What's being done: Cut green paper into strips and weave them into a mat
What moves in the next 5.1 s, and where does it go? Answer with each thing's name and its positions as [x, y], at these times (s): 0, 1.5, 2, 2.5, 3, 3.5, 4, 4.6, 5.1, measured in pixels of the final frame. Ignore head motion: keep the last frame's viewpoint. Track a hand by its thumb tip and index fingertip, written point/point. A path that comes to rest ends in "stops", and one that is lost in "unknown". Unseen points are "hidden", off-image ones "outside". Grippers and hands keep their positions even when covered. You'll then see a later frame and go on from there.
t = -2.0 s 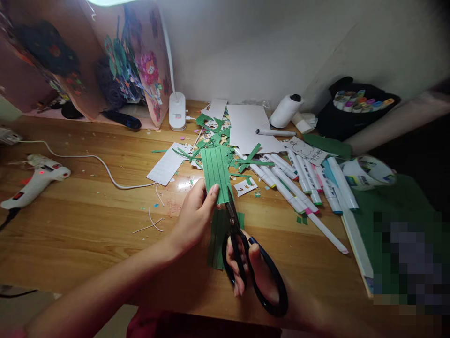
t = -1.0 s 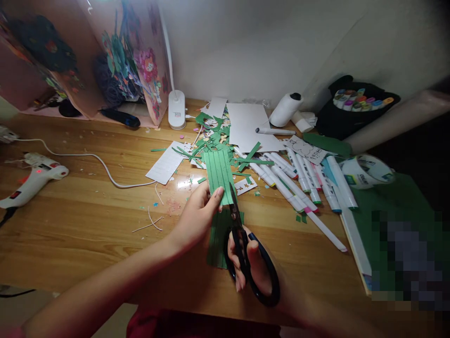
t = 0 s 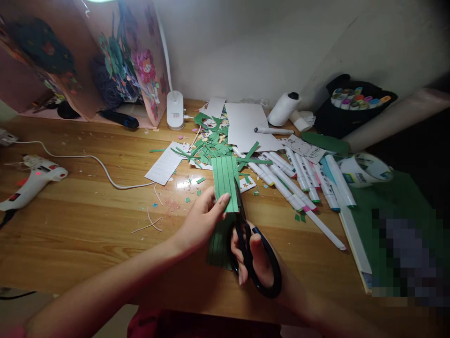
black scissors: [246, 231] hidden [254, 224] [241, 241] [238, 243] [238, 243] [238, 243] [237, 240] [236, 234]
lined green paper piece: [226, 184] [238, 199] [238, 201] [216, 175] [213, 173] [214, 173] [212, 174] [213, 177] [215, 178]
left hand: [234, 194]/[231, 201] [247, 209]/[242, 217] [248, 212]/[244, 219] [220, 186]/[216, 202] [218, 186]/[210, 203] [218, 186]/[211, 202] [218, 185]/[217, 200] [221, 185]/[221, 197] [224, 185]/[222, 199]

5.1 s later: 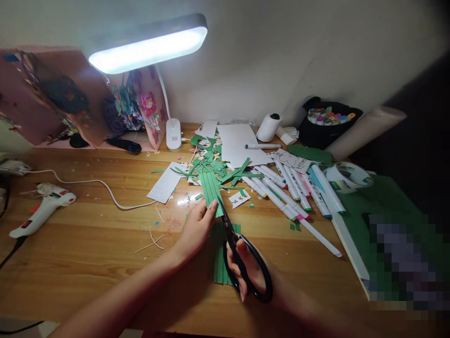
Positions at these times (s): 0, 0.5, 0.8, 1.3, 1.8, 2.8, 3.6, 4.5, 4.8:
black scissors: [235, 247] [238, 245] [236, 227] [228, 220] [229, 222] [227, 228] [228, 229] [232, 226] [233, 227]
lined green paper piece: [212, 194] [218, 196] [217, 185] [212, 181] [215, 183] [210, 192] [213, 196] [219, 203] [219, 204]
left hand: [220, 201]/[220, 214] [226, 204]/[221, 220] [225, 192]/[223, 205] [219, 187]/[216, 200] [220, 191]/[220, 202] [209, 187]/[205, 201] [215, 190]/[208, 205] [220, 197]/[216, 211] [221, 198]/[217, 212]
right hand: [239, 241]/[227, 261] [241, 236]/[226, 257] [237, 214]/[222, 237] [233, 204]/[217, 226] [234, 210]/[219, 230] [228, 224]/[217, 239] [228, 220]/[219, 243] [237, 215]/[220, 240] [236, 215]/[221, 241]

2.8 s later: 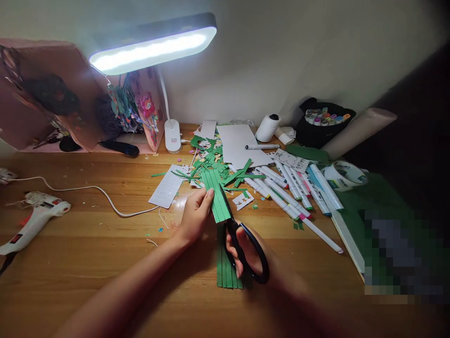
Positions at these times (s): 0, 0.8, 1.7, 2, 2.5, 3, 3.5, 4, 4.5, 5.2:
black scissors: [236, 233] [237, 233] [241, 230] [241, 231] [244, 226] [246, 221] [239, 235] [236, 241] stops
lined green paper piece: [216, 196] [220, 200] [226, 207] [226, 208] [218, 200] [221, 203] [207, 174] [214, 179] [214, 179] [217, 182]
thin green paper strip: hidden hidden hidden hidden [233, 200] [241, 212] stops
left hand: [215, 191]/[211, 206] [222, 195]/[215, 210] [228, 202]/[223, 215] [229, 202]/[224, 216] [220, 193]/[214, 208] [221, 200]/[218, 214] [213, 192]/[208, 208] [217, 197]/[211, 211] [217, 196]/[210, 211] [223, 196]/[213, 211]
right hand: [238, 229]/[225, 244] [237, 225]/[227, 248] [245, 219]/[228, 244] [245, 219]/[229, 246] [252, 216]/[231, 233] [230, 221]/[234, 228] [252, 220]/[226, 237] [239, 236]/[223, 249] stops

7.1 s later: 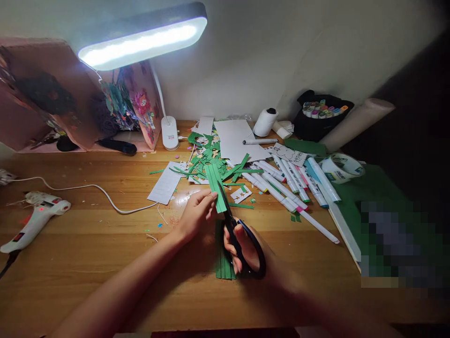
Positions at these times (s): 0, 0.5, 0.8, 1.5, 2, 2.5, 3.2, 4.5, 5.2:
black scissors: [234, 230] [233, 231] [235, 232] [234, 233] [233, 231] [233, 231] [236, 231] [243, 219] [235, 234]
lined green paper piece: [216, 189] [218, 196] [221, 199] [220, 204] [218, 204] [219, 204] [221, 207] [215, 178] [210, 176]
right hand: [237, 227]/[226, 243] [235, 226]/[225, 243] [235, 226]/[225, 245] [234, 226]/[223, 247] [237, 225]/[224, 246] [239, 225]/[227, 250] [241, 225]/[227, 252] [243, 208]/[230, 225] [238, 231]/[227, 244]

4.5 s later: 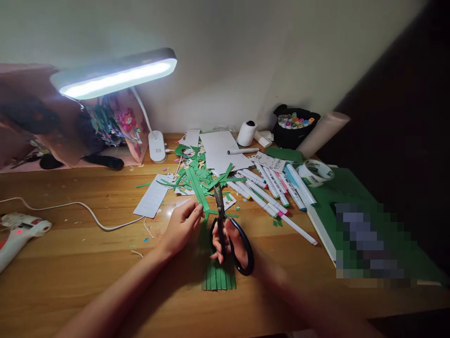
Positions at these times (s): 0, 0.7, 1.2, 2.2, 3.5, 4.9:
black scissors: [224, 228] [217, 243] [216, 244] [215, 249] [216, 246] [217, 245]
lined green paper piece: [198, 190] [194, 188] [194, 190] [191, 192] [199, 202] [204, 214]
left hand: [204, 206]/[201, 221] [199, 204]/[198, 219] [199, 203]/[197, 219] [195, 199]/[189, 211] [199, 202]/[194, 212] [199, 203]/[193, 218]
right hand: [223, 218]/[214, 234] [215, 241]/[210, 254] [215, 245]/[210, 257] [214, 252]/[209, 261] [220, 244]/[209, 260] [217, 245]/[209, 259]

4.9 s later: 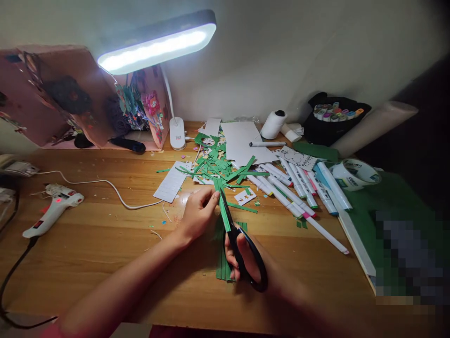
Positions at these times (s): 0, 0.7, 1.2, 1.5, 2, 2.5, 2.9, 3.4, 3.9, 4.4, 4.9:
black scissors: [235, 237] [237, 236] [238, 236] [239, 231] [285, 184] [283, 189] stops
lined green paper piece: [222, 204] [226, 209] [226, 212] [226, 213] [214, 190] stops
thin green paper strip: hidden hidden hidden hidden [216, 227] [216, 227] [217, 217] [216, 215] [221, 203] [228, 230] [232, 229]
left hand: [220, 192]/[212, 206] [225, 195]/[219, 211] [228, 198]/[220, 213] [229, 199]/[221, 214] [221, 199]/[213, 188] [217, 209]/[216, 201] [217, 223]/[210, 206] [212, 206]/[210, 200] [216, 205]/[212, 204] [226, 268]/[229, 232] [225, 229]/[225, 226]
right hand: [239, 237]/[226, 249] [235, 234]/[227, 249] [241, 231]/[232, 255] [240, 225]/[233, 246] [281, 189]/[287, 189] [269, 190]/[266, 190] [219, 231]/[222, 224] [219, 226]/[220, 222] [224, 214]/[228, 217] [240, 242]/[241, 247] [242, 229]/[240, 232]

